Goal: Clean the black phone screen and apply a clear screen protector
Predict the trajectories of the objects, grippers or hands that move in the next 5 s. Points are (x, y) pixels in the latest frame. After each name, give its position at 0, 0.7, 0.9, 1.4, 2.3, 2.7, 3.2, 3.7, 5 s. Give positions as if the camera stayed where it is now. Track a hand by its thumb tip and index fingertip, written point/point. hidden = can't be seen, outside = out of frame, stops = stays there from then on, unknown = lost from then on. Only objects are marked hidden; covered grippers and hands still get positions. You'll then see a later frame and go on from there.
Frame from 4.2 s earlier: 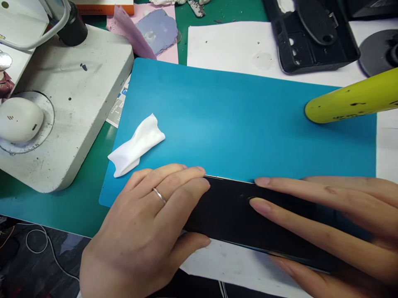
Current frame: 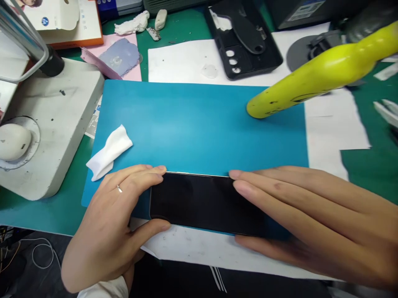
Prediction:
black smartphone: (208, 204) (202, 198) (202, 198) (198, 197) (202, 198) (204, 200) (202, 198) (201, 198) (200, 195)
left hand: (167, 216)/(163, 181) (164, 213)/(162, 174) (164, 213)/(163, 173) (160, 213)/(159, 171) (163, 212)/(162, 173) (165, 211)/(165, 176) (166, 213)/(161, 172) (166, 214)/(160, 172) (159, 210)/(166, 176)

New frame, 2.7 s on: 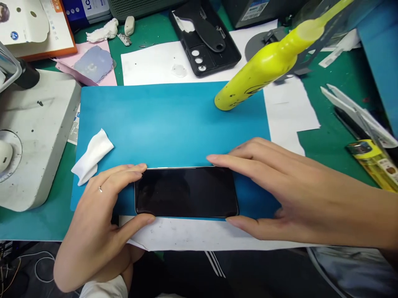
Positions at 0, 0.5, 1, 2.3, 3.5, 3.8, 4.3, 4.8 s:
white cleaning cloth: (92, 156) (92, 156) (92, 156) (92, 156) (132, 188) (141, 190) (153, 206) (158, 199)
left hand: (151, 207)/(147, 175) (151, 208)/(144, 171) (151, 209)/(143, 171) (143, 206)/(145, 174) (118, 180)/(124, 187) (141, 197)/(149, 199) (149, 206)/(163, 199) (155, 200)/(167, 192)
right hand: (227, 208)/(201, 162) (226, 204)/(206, 162) (227, 206)/(206, 161) (236, 162)/(224, 164) (214, 159)/(199, 160) (213, 153)/(199, 157) (216, 147)/(203, 155) (217, 150)/(203, 155)

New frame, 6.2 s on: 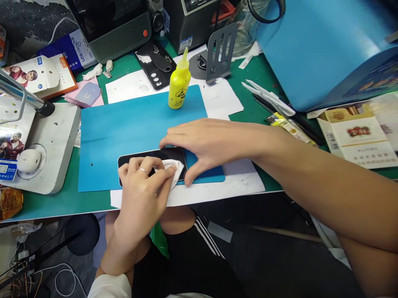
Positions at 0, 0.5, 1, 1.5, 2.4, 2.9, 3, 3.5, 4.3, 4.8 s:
white cleaning cloth: (173, 171) (177, 171) (178, 164) (180, 162) (180, 161) (172, 168) (151, 159) (164, 160) (122, 170) (168, 164)
black smartphone: (152, 165) (152, 166) (150, 167) (150, 167) (151, 167) (150, 164) (153, 167) (153, 167) (155, 168) (157, 172)
left hand: (167, 172)/(172, 171) (172, 167)/(173, 169) (175, 157)/(171, 163) (178, 157)/(177, 155) (169, 168)/(177, 155) (156, 173)/(166, 156) (144, 171)/(153, 154) (161, 166)/(163, 151) (116, 177)/(123, 161) (159, 174)/(162, 156)
right hand: (177, 184)/(164, 153) (176, 185)/(164, 153) (178, 186)/(162, 151) (178, 186)/(156, 147) (179, 186)/(149, 140) (179, 185)/(151, 140) (181, 183)/(153, 143) (183, 181)/(154, 142) (182, 182)/(154, 143) (180, 182)/(155, 147)

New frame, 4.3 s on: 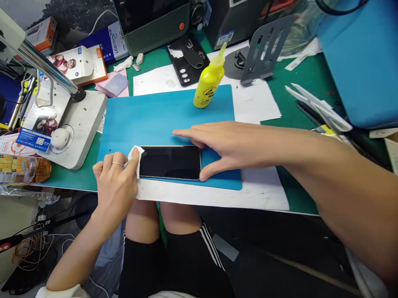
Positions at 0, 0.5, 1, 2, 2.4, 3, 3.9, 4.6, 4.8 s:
white cleaning cloth: (136, 157) (183, 159) (135, 164) (143, 162) (169, 162) (165, 157) (141, 169) (146, 163) (136, 168)
left hand: (129, 163)/(138, 150) (170, 168)/(176, 151) (128, 167)/(142, 154) (139, 167)/(148, 159) (166, 167)/(174, 157) (164, 160)/(171, 147) (139, 172)/(140, 161) (142, 163)/(145, 158) (130, 166)/(133, 168)
right hand: (192, 179)/(171, 138) (190, 180)/(171, 142) (191, 181)/(171, 141) (190, 180)/(172, 141) (191, 180)/(169, 136) (192, 179)/(168, 123) (192, 181)/(171, 128) (193, 179)/(172, 132) (190, 180)/(170, 133)

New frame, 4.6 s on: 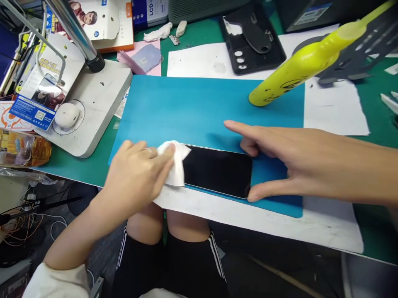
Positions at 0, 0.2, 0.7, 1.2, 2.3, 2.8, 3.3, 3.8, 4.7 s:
white cleaning cloth: (176, 161) (162, 165) (220, 168) (188, 154) (188, 95) (231, 140) (220, 135) (223, 136) (244, 139)
black smartphone: (210, 171) (205, 170) (204, 165) (205, 164) (212, 141) stops
left hand: (175, 161)/(173, 155) (156, 162)/(155, 164) (217, 169)/(215, 152) (178, 157)/(178, 144) (199, 138)/(204, 109) (224, 229)/(248, 167) (226, 185)/(238, 140) (229, 203)/(252, 137) (245, 200)/(257, 140)
right hand: (240, 191)/(214, 127) (240, 193)/(212, 127) (244, 190)/(216, 121) (235, 196)/(215, 125) (279, 151)/(228, 107) (352, 129)/(233, 100) (380, 118)/(234, 94) outside/(240, 89) outside/(240, 89)

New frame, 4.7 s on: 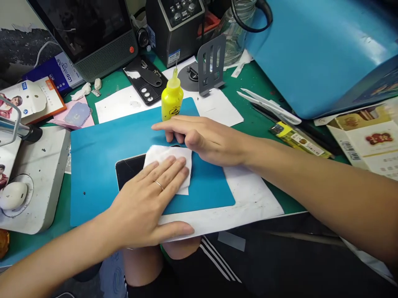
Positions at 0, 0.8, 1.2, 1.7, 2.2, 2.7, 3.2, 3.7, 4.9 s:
white cleaning cloth: (170, 166) (162, 164) (166, 165) (165, 165) (166, 165) (170, 167) (158, 163) hidden hidden
black smartphone: (152, 172) (152, 172) (152, 172) (152, 172) (152, 172) (152, 172) (152, 172) (152, 172) (145, 176)
left hand: (187, 220)/(179, 161) (173, 203)/(178, 165) (169, 203)/(183, 176) (160, 200)/(180, 179) (155, 195)/(180, 177) (158, 196)/(186, 178) (166, 193)/(174, 167) (100, 159)/(100, 166) (123, 197)/(107, 177)
right hand: (187, 140)/(149, 131) (164, 147)/(151, 138) (162, 149)/(150, 138) (161, 148)/(148, 123) (166, 147)/(148, 117) (169, 146)/(148, 117) (180, 147)/(149, 125) (163, 163)/(152, 149) (121, 169)/(123, 168)

